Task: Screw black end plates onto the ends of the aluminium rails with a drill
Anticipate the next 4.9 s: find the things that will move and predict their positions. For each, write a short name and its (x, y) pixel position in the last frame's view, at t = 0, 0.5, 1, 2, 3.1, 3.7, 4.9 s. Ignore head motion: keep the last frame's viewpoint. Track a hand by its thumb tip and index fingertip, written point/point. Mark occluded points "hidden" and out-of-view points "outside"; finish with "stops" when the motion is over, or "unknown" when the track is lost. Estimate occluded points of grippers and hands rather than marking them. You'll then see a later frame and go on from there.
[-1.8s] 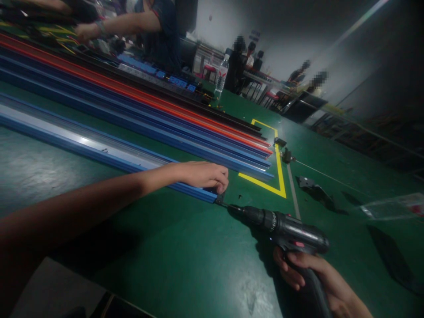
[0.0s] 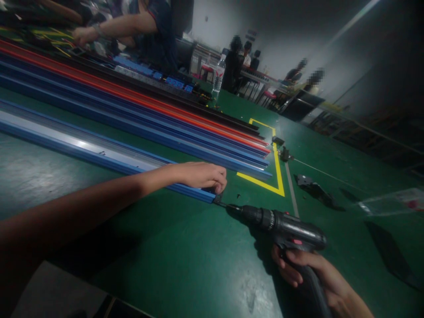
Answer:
black cordless drill: (293, 235) (293, 236) (294, 235) (293, 235) (308, 233) (321, 234) (341, 249)
left hand: (218, 186)/(216, 194) (218, 186)/(217, 194) (218, 186)/(217, 195) (218, 186)/(218, 195) (225, 179)/(223, 186) (227, 178)/(220, 184) (240, 195)/(239, 197)
right hand: (288, 253)/(278, 256) (287, 252)/(282, 263) (288, 253)/(280, 258) (289, 253)/(279, 255) (301, 249)/(285, 240) (311, 244)/(296, 232) (328, 260)/(309, 244)

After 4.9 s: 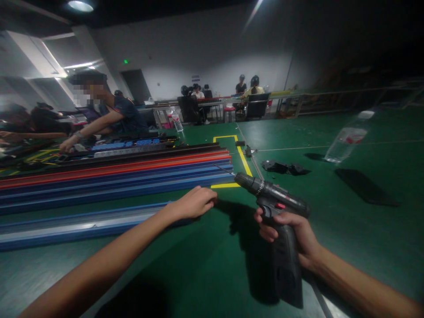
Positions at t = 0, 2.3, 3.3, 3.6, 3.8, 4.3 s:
black cordless drill: (278, 205) (259, 216) stops
left hand: (214, 204)/(215, 205) (186, 200)/(187, 206) (186, 200)/(187, 206) (185, 199)/(187, 205) (185, 199)/(187, 205) (186, 204)/(191, 204)
right hand: (274, 217)/(260, 213) (268, 235)/(250, 238) stops

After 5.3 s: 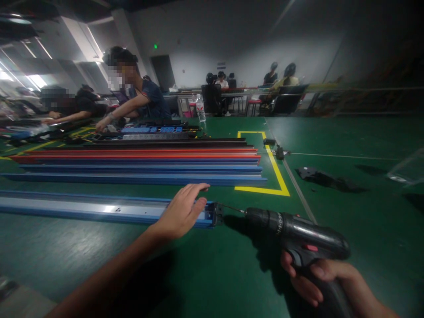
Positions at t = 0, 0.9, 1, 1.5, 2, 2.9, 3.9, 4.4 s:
left hand: (204, 198)/(209, 188) (218, 233)/(219, 201) (217, 236)/(219, 203) (218, 238)/(218, 203) (217, 238)/(219, 205) (219, 251)/(221, 213) (220, 252)/(223, 213) (220, 255)/(220, 205)
right hand: (314, 270)/(288, 264) (311, 256)/(290, 248) (313, 256)/(290, 248) (312, 259)/(292, 254) (313, 263)/(292, 261) (320, 263)/(297, 258) (320, 264)/(289, 255) (317, 263)/(290, 256)

